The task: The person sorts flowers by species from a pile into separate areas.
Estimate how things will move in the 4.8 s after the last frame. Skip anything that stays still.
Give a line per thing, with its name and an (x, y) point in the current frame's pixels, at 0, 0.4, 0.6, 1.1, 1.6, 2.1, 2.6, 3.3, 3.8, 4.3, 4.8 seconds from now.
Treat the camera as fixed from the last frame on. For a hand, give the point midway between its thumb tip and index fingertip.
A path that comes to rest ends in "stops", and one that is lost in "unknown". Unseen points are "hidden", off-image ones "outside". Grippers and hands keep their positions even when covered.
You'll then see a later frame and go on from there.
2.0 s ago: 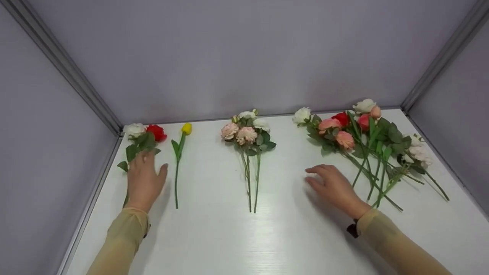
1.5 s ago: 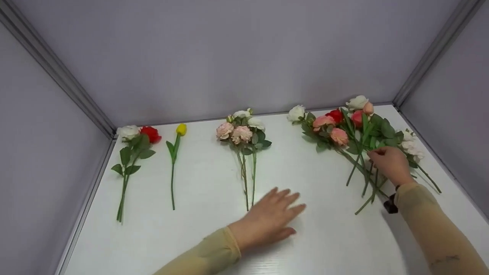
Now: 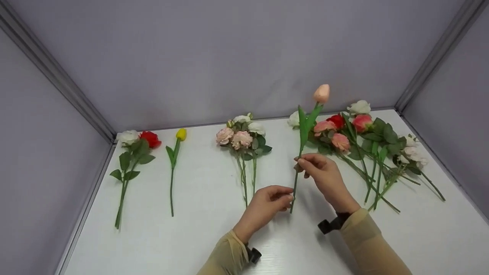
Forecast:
peach-pink tulip: (303, 144) (296, 147) (299, 149) (295, 152) (295, 153) (294, 153) (228, 146) (180, 167) (184, 165) stops
left hand: (293, 192) (293, 199) (295, 202) (294, 202) (293, 199) (291, 197) (224, 183) (169, 193) (202, 179) (300, 215) (345, 228)
right hand: (298, 159) (293, 161) (294, 163) (292, 165) (291, 165) (290, 165) (264, 182) (227, 200) (270, 174) (353, 153) (364, 161)

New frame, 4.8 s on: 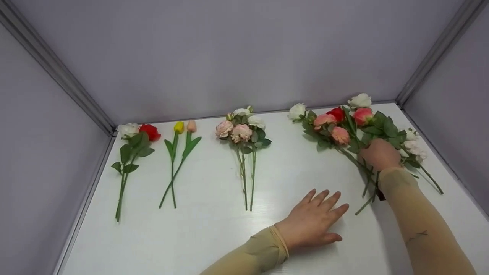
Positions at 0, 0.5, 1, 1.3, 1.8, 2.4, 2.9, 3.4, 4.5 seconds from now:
white and blue tulip: (358, 137) (360, 138) (326, 135) (299, 134) (295, 147) (298, 150) (297, 151) (295, 154) (178, 157)
left hand: (344, 220) (339, 215) (310, 192) (295, 190) (290, 208) (294, 202) (292, 199) (291, 196) (180, 179)
right hand: (364, 155) (364, 150) (326, 149) (297, 155) (294, 155) (296, 155) (295, 156) (293, 156) (216, 193)

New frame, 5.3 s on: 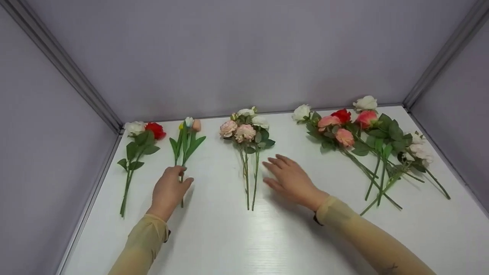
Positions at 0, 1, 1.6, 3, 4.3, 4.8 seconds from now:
coral-pink rose: (400, 144) hidden (397, 134) (261, 145) (263, 147) (177, 145)
left hand: (194, 174) (350, 242) (337, 224) (267, 161) (265, 167) (178, 162)

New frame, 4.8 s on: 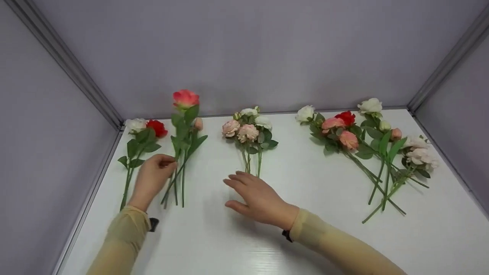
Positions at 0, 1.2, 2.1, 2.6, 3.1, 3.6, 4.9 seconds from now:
coral-pink rose: (180, 144) (133, 159) stops
peach-pink tulip: (390, 163) (390, 163) (390, 163) (389, 165) (391, 164) (336, 148) (293, 150)
left hand: (180, 161) (146, 154) (337, 242) (348, 246) (344, 235) (310, 197) (291, 197)
right hand: (226, 191) (231, 186) (387, 168) (384, 173) (387, 166) (332, 155) (290, 160)

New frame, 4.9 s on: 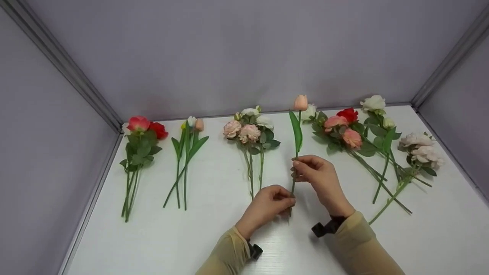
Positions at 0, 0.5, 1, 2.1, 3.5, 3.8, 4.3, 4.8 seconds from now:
peach-pink tulip: (296, 151) (297, 152) (252, 152) (197, 158) stops
pale cream tulip: (387, 156) (387, 156) (387, 156) (387, 156) (387, 156) (388, 157) (389, 158) (391, 146)
left hand: (295, 198) (293, 195) (244, 185) (185, 181) (354, 246) (355, 249) (357, 248) (340, 220)
right hand: (293, 160) (294, 161) (277, 171) (237, 192) (386, 165) (385, 165) (386, 163) (384, 152)

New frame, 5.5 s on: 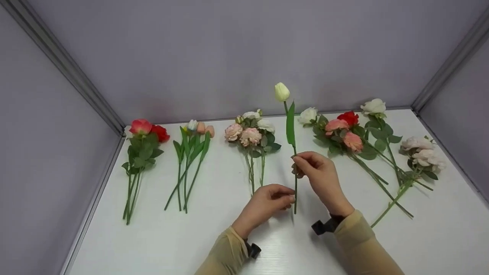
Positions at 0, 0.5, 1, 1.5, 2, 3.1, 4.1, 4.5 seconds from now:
pale cream tulip: (294, 147) (292, 153) (294, 155) (296, 153) (298, 152) (189, 161) (193, 159) (193, 159)
left hand: (295, 195) (296, 202) (296, 202) (295, 202) (290, 200) (180, 191) (273, 198) (345, 234)
right hand: (294, 157) (292, 161) (294, 162) (295, 161) (294, 160) (222, 194) (341, 146) (387, 158)

